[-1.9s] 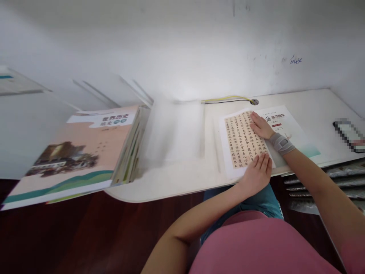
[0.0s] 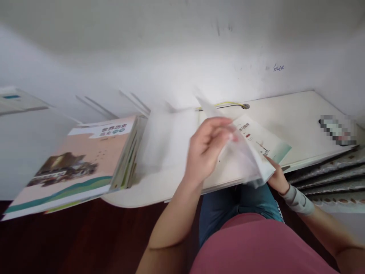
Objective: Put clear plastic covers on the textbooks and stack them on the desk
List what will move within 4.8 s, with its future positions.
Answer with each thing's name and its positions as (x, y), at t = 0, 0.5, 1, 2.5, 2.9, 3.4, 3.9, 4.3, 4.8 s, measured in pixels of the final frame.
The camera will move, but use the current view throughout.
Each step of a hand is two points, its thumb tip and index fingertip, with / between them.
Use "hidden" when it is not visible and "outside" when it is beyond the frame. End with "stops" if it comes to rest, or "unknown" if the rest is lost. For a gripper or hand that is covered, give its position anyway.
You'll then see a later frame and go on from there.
white and green calligraphy book in clear cover: (246, 148) (258, 146) (251, 145) (247, 147) (247, 147) (248, 149) (245, 147) stops
left hand: (227, 134)/(231, 123) (242, 145)/(236, 133) (232, 117)/(230, 121) (257, 133)/(257, 126) (217, 126)/(214, 129) (219, 124)/(219, 126) (239, 133)/(234, 126) (239, 138)/(235, 129) (240, 134)/(237, 126)
right hand: (259, 168)/(256, 155) (282, 141)/(291, 130) (282, 130)/(282, 133) (263, 135)/(261, 125) (278, 127)/(281, 131) (273, 121)/(272, 120) (267, 120)/(265, 119) (239, 131)/(238, 126) (241, 129)/(240, 126)

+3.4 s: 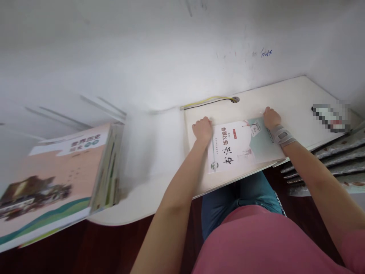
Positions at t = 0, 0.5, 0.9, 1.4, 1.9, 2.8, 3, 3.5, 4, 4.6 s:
white and green calligraphy book in clear cover: (242, 145) (239, 144) (238, 144) (237, 144) (236, 146) (235, 145) (235, 144) (240, 144) (235, 144) (235, 145)
left hand: (208, 122)/(208, 123) (231, 130)/(225, 123) (232, 135)/(227, 125) (232, 131)/(228, 122) (208, 133)/(197, 130) (203, 128)/(198, 133) (201, 127)/(197, 134) (222, 128)/(220, 120) (238, 132)/(236, 122) (211, 133)/(205, 126)
right hand: (265, 113)/(264, 112) (259, 113)/(257, 112) (230, 128)/(229, 123) (233, 125)/(231, 121) (250, 123)/(250, 116) (240, 119)/(238, 121) (252, 115)/(252, 118) (255, 116)/(260, 120) (233, 128)/(232, 122) (248, 127)/(251, 117)

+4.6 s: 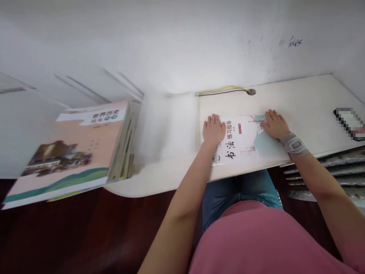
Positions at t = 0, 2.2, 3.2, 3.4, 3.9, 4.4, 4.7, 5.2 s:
white and green calligraphy book in clear cover: (246, 139) (297, 91) (292, 94) stops
pink world history book: (77, 148) (77, 148) (77, 148) (77, 148) (77, 148) (77, 148) (77, 148) (64, 149)
clear plastic book cover: hidden hidden (171, 130) (207, 109) (237, 134) (236, 137) (232, 138) (228, 141)
left hand: (223, 123)/(217, 116) (275, 90)/(271, 92) (193, 126)/(197, 128) (202, 123)/(204, 113) (182, 155)/(183, 146) (182, 158)/(179, 150) (127, 141)/(123, 132) (106, 150)/(112, 149)
right hand: (260, 123)/(265, 113) (298, 134)/(298, 127) (216, 149)/(221, 128) (227, 137)/(233, 118) (289, 148)/(281, 142) (281, 159)/(278, 152) (281, 140)/(281, 136) (276, 137)/(276, 132)

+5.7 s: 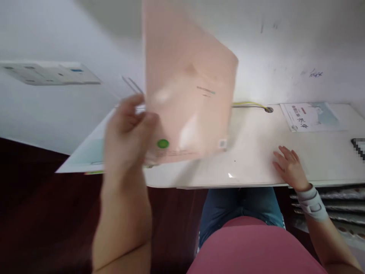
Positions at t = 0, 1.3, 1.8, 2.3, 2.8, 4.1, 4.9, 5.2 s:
pink world history book: hidden (224, 148) (225, 147) (232, 146) (232, 147) (234, 150) stops
clear plastic book cover: (242, 152) (246, 150) (249, 147) stops
right hand: (275, 162)/(274, 154) (273, 166)/(272, 156) (253, 166)/(253, 151) (272, 160)/(273, 151) (282, 164)/(283, 156) (284, 163)/(284, 154) (289, 166)/(291, 155) (290, 166)/(291, 156)

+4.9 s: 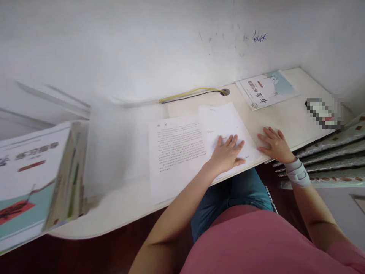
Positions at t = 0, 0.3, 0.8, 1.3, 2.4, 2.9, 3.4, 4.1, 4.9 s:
pink world history book: (201, 148) (202, 147) (202, 146) (204, 146) (207, 144) (206, 145) (205, 146) (206, 145) (208, 144)
left hand: (245, 160)/(243, 142) (247, 159)/(245, 137) (245, 156)/(233, 134) (247, 153)/(238, 134) (246, 153)/(234, 133) (246, 153)/(235, 132) (241, 154)/(232, 134) (249, 154)/(239, 131) (248, 155)/(242, 129)
right hand: (259, 147)/(258, 136) (259, 147)/(259, 136) (259, 147)/(260, 134) (259, 147)/(260, 134) (257, 150)/(255, 138) (254, 152)/(251, 141) (250, 151)/(246, 140) stops

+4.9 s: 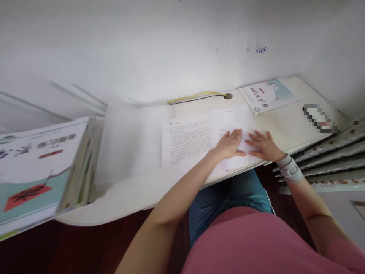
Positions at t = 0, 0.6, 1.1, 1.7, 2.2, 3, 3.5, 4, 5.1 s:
pink world history book: (210, 143) (213, 146) (213, 145) (215, 144) (214, 144) (215, 145) (214, 141) (216, 142) (232, 141)
left hand: (247, 154)/(242, 131) (237, 138)/(230, 121) unknown
right hand: (250, 153)/(245, 142) (240, 131)/(240, 120) (240, 134)/(238, 123) (246, 135)/(244, 123) (246, 148)/(243, 133) (245, 145)/(243, 131) (208, 170)/(207, 157) (205, 168)/(204, 155) (256, 140)/(252, 134)

